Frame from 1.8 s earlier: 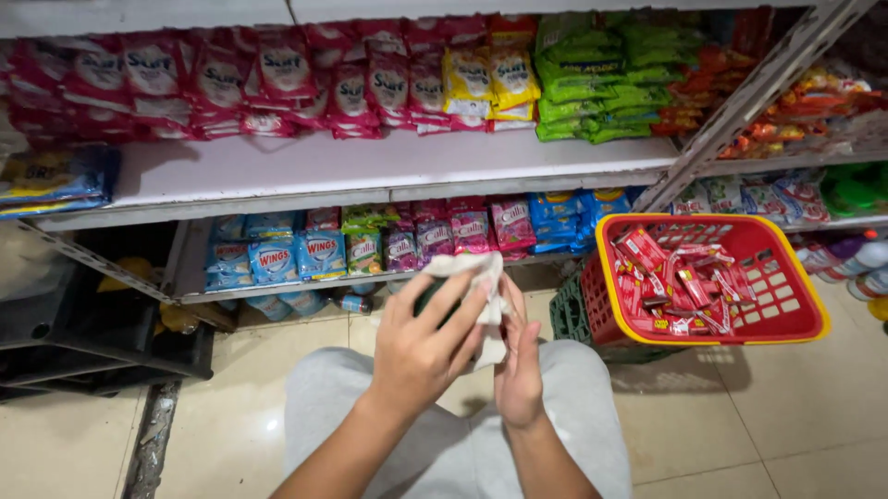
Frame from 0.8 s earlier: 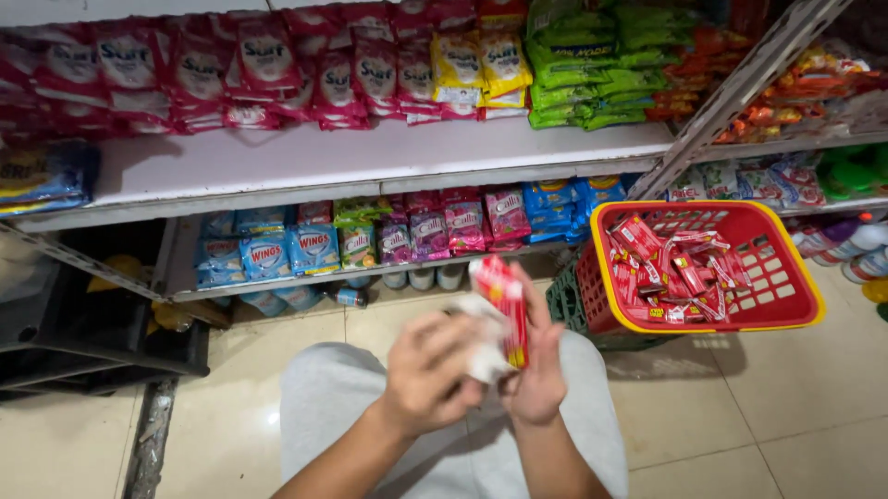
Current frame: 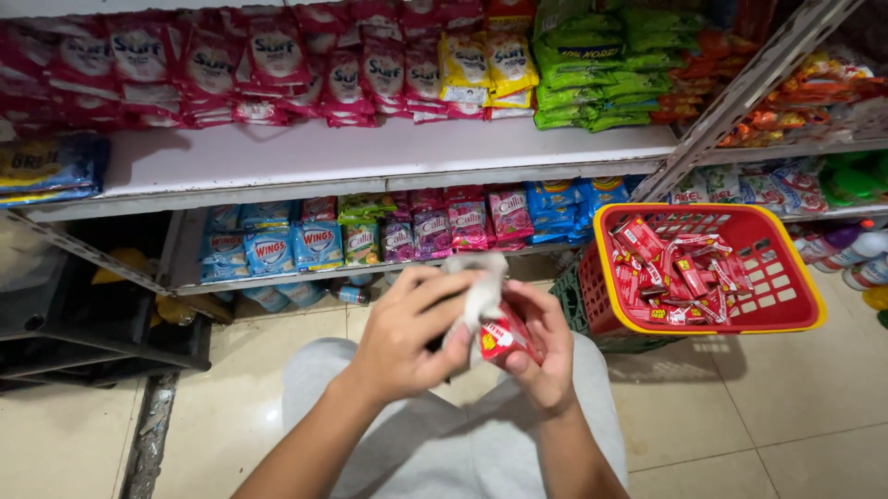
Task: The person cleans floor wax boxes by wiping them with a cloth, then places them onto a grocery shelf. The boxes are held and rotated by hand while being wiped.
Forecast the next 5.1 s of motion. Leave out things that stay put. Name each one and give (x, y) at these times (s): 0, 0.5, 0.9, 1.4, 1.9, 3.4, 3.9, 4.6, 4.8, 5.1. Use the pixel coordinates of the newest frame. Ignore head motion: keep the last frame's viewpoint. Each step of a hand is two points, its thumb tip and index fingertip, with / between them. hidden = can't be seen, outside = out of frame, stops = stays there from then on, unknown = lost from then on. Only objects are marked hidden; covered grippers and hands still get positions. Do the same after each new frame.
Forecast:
white cloth with green scrub pad: (475, 294) (469, 324) (470, 297) (486, 300) (508, 337) (461, 320) (463, 335) (441, 345) (440, 299) (455, 288)
red floor wax box: (505, 334) (492, 293) (505, 322) (513, 332) (499, 291) (489, 289) (482, 286) (438, 295) (455, 270) (481, 214)
left hand: (470, 338)/(481, 302) (468, 325)/(463, 293) (485, 321)/(479, 293) (501, 342)/(510, 305) (517, 383)/(529, 338) (489, 360)/(486, 331) (463, 316)/(451, 275) (478, 327)/(447, 270) (473, 304)/(434, 246) (494, 298)/(434, 238)
right hand: (517, 360)/(517, 285) (502, 312)/(512, 260) (523, 303)/(514, 255) (541, 290)/(505, 252) (570, 290)/(519, 245) (524, 301)/(516, 272) (476, 304)/(491, 251) (469, 303)/(454, 270) (460, 307)/(469, 260) (517, 266)/(527, 225)

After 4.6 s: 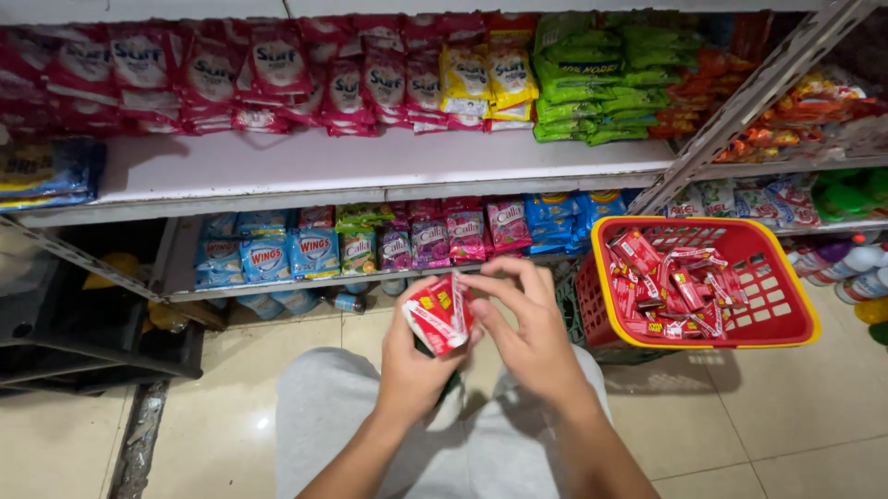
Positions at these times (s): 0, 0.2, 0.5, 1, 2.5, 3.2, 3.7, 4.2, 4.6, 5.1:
white cloth with green scrub pad: (441, 363) (440, 317) (456, 306) (497, 284) (512, 293) (489, 294) (494, 263) (457, 303) (448, 323) (512, 348)
red floor wax box: (440, 315) (458, 290) (485, 235) outside outside hidden hidden hidden hidden hidden
red floor wax box: hidden hidden hidden hidden hidden hidden (471, 159) (501, 174) (512, 274) (493, 309)
left hand: (479, 344)/(447, 287) (474, 322)/(435, 264) (496, 316)/(436, 257) (523, 292)/(489, 236) (540, 308)/(524, 262) (516, 294)/(506, 254) (459, 205)/(491, 212) (422, 264)/(462, 256) (446, 304)/(443, 275) (529, 376)/(530, 345)
right hand: (470, 321)/(455, 287) (461, 326)/(470, 279) (519, 285)/(529, 245) outside (527, 212)/(555, 222) (474, 242)/(498, 232) (499, 188)/(513, 161) (499, 199)/(522, 156) (547, 277)/(511, 241) (544, 308)/(491, 274)

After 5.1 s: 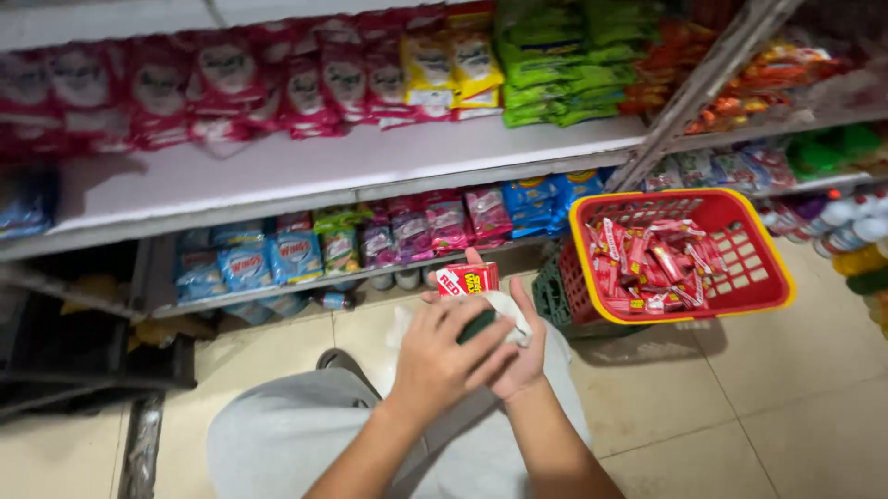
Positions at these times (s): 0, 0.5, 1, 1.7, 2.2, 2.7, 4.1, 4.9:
white cloth with green scrub pad: (486, 322) (487, 335) (500, 343) (491, 350) (472, 339) (482, 350) (444, 319) (456, 331)
red floor wax box: (468, 287) (474, 292) (490, 302) (476, 311) (455, 300) (467, 307) (476, 359) (472, 298)
left hand: (504, 348)/(503, 317) (501, 362)/(497, 327) (514, 373)/(514, 343) (504, 381)/(502, 349) (492, 378)/(485, 339) (500, 386)/(500, 352) (470, 341)/(458, 309) (471, 360)/(463, 329)
right hand: (516, 282)/(464, 253) (530, 282)/(471, 249) (540, 296)/(484, 264) (526, 307)/(473, 277) (504, 296)/(448, 272) (521, 297)/(456, 272) (508, 311)/(454, 298) (510, 303)/(454, 286)

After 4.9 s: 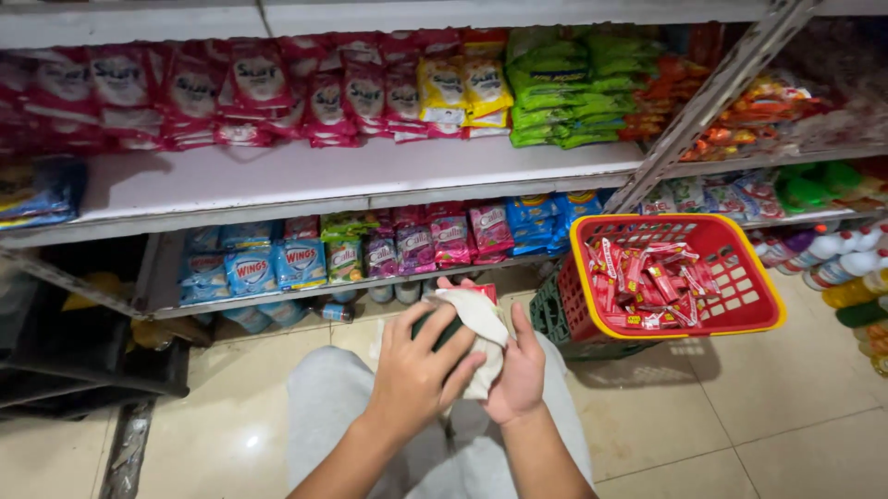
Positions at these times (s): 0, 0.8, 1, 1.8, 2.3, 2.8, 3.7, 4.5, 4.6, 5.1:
white cloth with green scrub pad: (465, 330) (464, 325) (438, 304) (454, 342) (443, 328) (445, 323) (452, 324) (443, 319) (449, 320) (453, 303)
red floor wax box: (480, 299) (476, 294) (472, 332) (466, 304) (474, 325) (475, 331) (475, 302) (476, 331) (477, 315) (488, 352)
left hand: (480, 358)/(472, 327) (477, 353)/(473, 327) (458, 326)/(448, 299) (475, 362)/(466, 337) (456, 354)/(449, 327) (456, 339)/(448, 313) (464, 347)/(462, 315) (447, 325)/(444, 291) (457, 336)/(454, 300) (462, 320)/(459, 285)
right hand: (518, 304)/(463, 287) (505, 299)/(461, 282) (496, 304)/(455, 285) (506, 297)/(454, 280) (499, 304)/(452, 286) (488, 316)/(456, 293) (491, 322)/(457, 303) (486, 317)/(461, 287) (490, 312)/(464, 282) (499, 319)/(466, 296)

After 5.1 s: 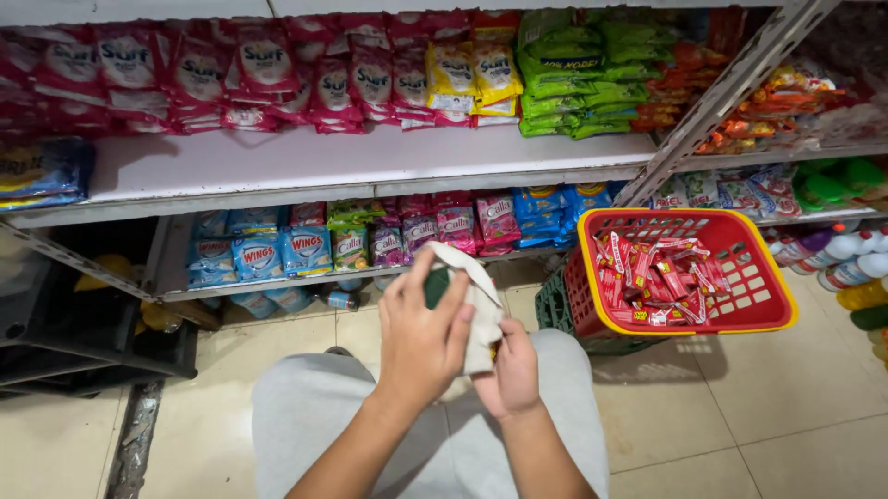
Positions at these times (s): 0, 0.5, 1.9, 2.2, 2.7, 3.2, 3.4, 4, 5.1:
white cloth with green scrub pad: (461, 295) (475, 333) (458, 342) (439, 321) (453, 344) (437, 334) (459, 351) (408, 339) (471, 356)
red floor wax box: (494, 347) (488, 294) (479, 304) (470, 306) (475, 302) (466, 307) (477, 301) (434, 328) (471, 345)
left hand: (470, 313)/(467, 278) (473, 339)/(456, 296) (449, 341)/(455, 318) (429, 318)/(436, 286) (447, 351)/(462, 312) (446, 340)/(454, 298) (461, 356)/(474, 319) (392, 331)/(427, 296) (430, 318)/(457, 299)
right hand: (506, 313)/(474, 289) (514, 304)/(488, 274) (505, 301)/(512, 272) (482, 310)/(485, 280) (514, 298)/(492, 277) (470, 337)/(470, 282) (486, 327)/(491, 264) (421, 351)/(444, 284) unknown

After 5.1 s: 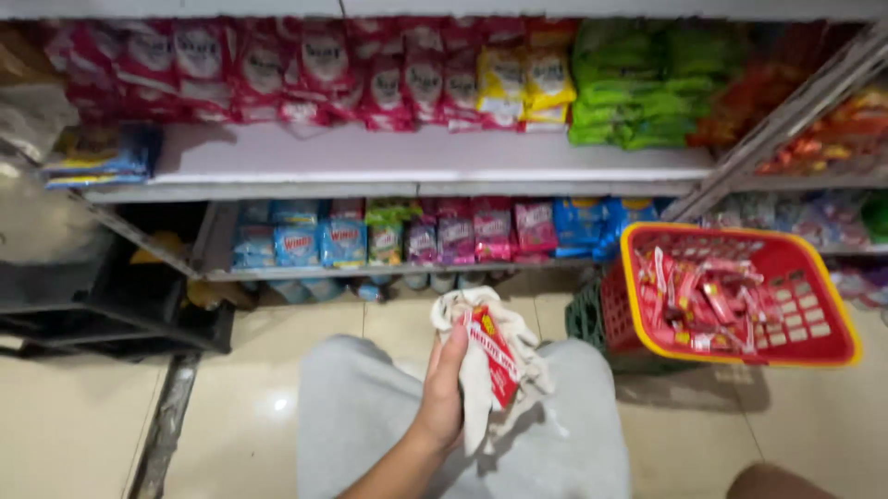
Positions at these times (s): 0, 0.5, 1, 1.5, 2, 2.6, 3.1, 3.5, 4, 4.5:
white cloth with green scrub pad: (488, 367) (480, 371) (487, 364) (473, 347) (491, 373) (519, 413) (477, 351) (494, 359) (518, 354) (500, 345)
red floor wax box: (490, 356) (484, 363) (491, 354) (474, 366) (513, 350) (542, 337) (504, 347) (512, 324) (542, 320) (517, 369)
left hand: (451, 325)/(479, 307) (452, 336)/(476, 315) (461, 326)/(485, 307) (435, 321)/(496, 309) (490, 376)/(501, 328) (513, 370)/(521, 341) (477, 334)/(481, 310) (509, 381)/(492, 327) (532, 393)/(527, 330) (515, 350)/(505, 314)

